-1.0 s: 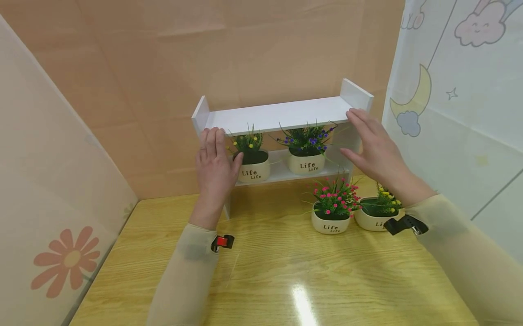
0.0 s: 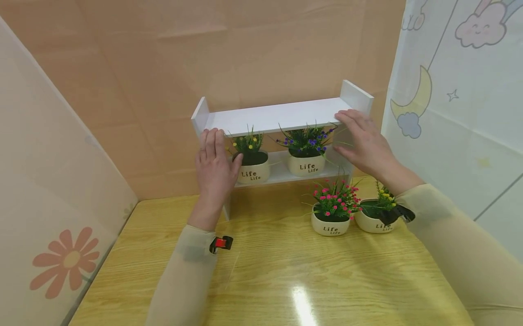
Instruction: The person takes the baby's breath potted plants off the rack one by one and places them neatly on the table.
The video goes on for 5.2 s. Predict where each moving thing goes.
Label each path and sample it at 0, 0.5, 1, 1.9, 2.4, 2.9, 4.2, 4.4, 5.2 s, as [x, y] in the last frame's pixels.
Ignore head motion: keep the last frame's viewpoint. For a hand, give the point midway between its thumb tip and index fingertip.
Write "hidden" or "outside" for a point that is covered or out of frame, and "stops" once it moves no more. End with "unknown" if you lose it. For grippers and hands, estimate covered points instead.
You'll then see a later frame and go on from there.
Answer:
left hand: [233, 142] [233, 142] [237, 151] [239, 162] [241, 162] [244, 158] [247, 156] stops

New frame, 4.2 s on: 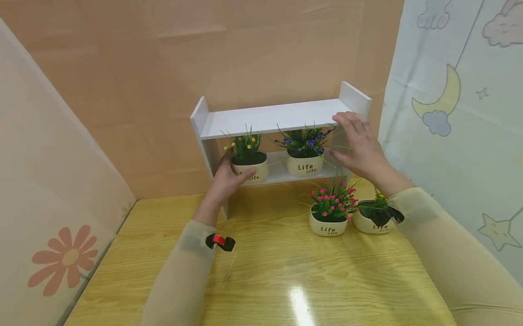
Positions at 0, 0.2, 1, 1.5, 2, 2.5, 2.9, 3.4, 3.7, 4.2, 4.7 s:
yellow-flowered plant in cream pot: [249, 161] [249, 161] [249, 161] [248, 163] [249, 167] [250, 174] [255, 181] [264, 194] [267, 201] [272, 209] [278, 215]
left hand: [246, 157] [247, 157] [248, 158] [248, 162] [250, 167] [252, 176] [257, 182] [266, 196] [269, 204] [273, 211] [279, 217]

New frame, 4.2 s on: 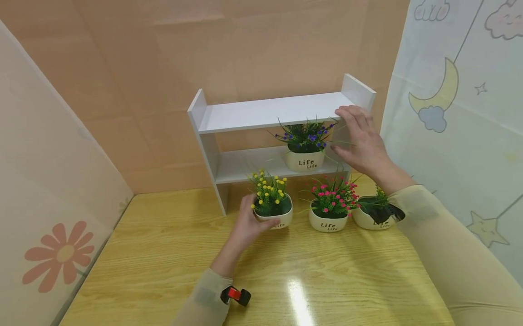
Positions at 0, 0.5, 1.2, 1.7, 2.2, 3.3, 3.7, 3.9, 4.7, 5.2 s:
yellow-flowered plant in cream pot: [273, 206] [279, 212] [281, 218] stops
left hand: [273, 208] [279, 214] [281, 219] [282, 219] [282, 219] [272, 194] [276, 174] [278, 168] [292, 153] [298, 148]

